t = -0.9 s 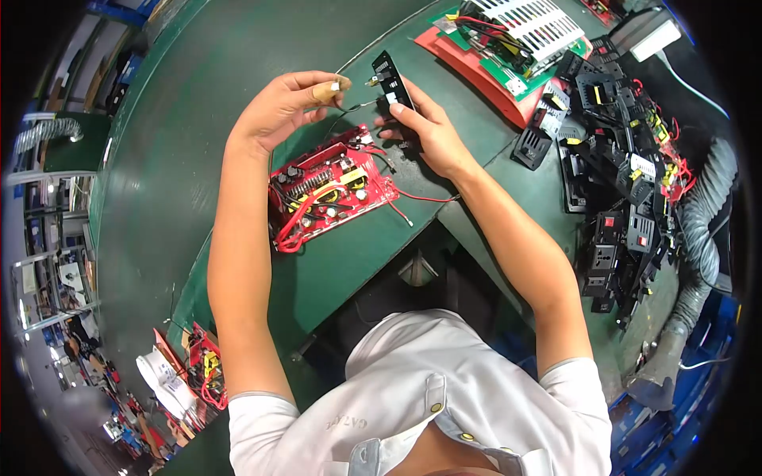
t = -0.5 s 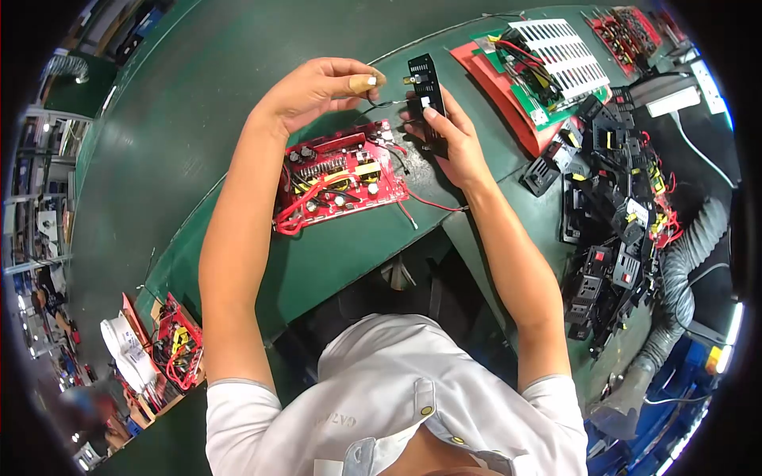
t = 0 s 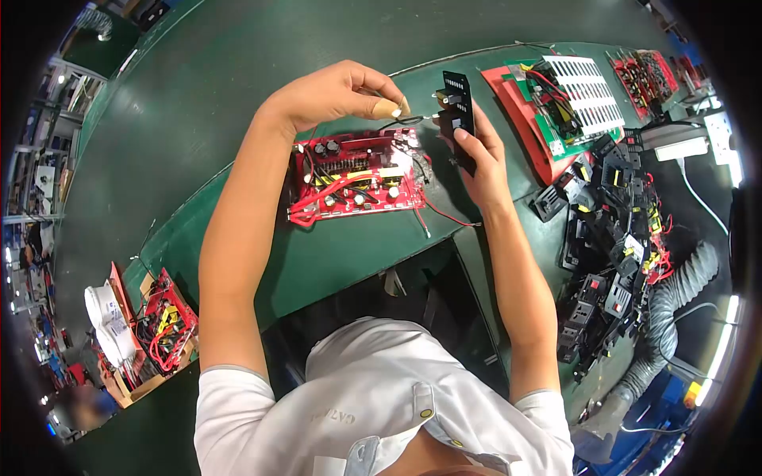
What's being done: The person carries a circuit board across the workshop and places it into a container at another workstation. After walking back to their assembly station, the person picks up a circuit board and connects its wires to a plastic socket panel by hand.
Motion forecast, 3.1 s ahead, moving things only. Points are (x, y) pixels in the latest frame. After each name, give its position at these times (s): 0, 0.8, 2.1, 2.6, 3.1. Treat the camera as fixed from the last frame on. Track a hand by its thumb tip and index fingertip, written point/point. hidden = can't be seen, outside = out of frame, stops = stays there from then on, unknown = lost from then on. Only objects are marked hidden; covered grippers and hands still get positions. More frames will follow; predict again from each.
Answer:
black plastic socket panel: (457, 117) (453, 110) (434, 115) (431, 114) (503, 101)
black wire with white connector: (398, 120) (423, 126) (384, 119) (394, 115) (365, 106)
left hand: (393, 111)/(402, 107) (425, 117)/(429, 116) (407, 109)/(411, 112) (408, 109)/(412, 111) (381, 92)/(388, 93)
right hand: (459, 131)/(457, 95) (453, 138)/(468, 88) (451, 143)/(430, 84) (452, 143)/(431, 88) (486, 118)/(502, 77)

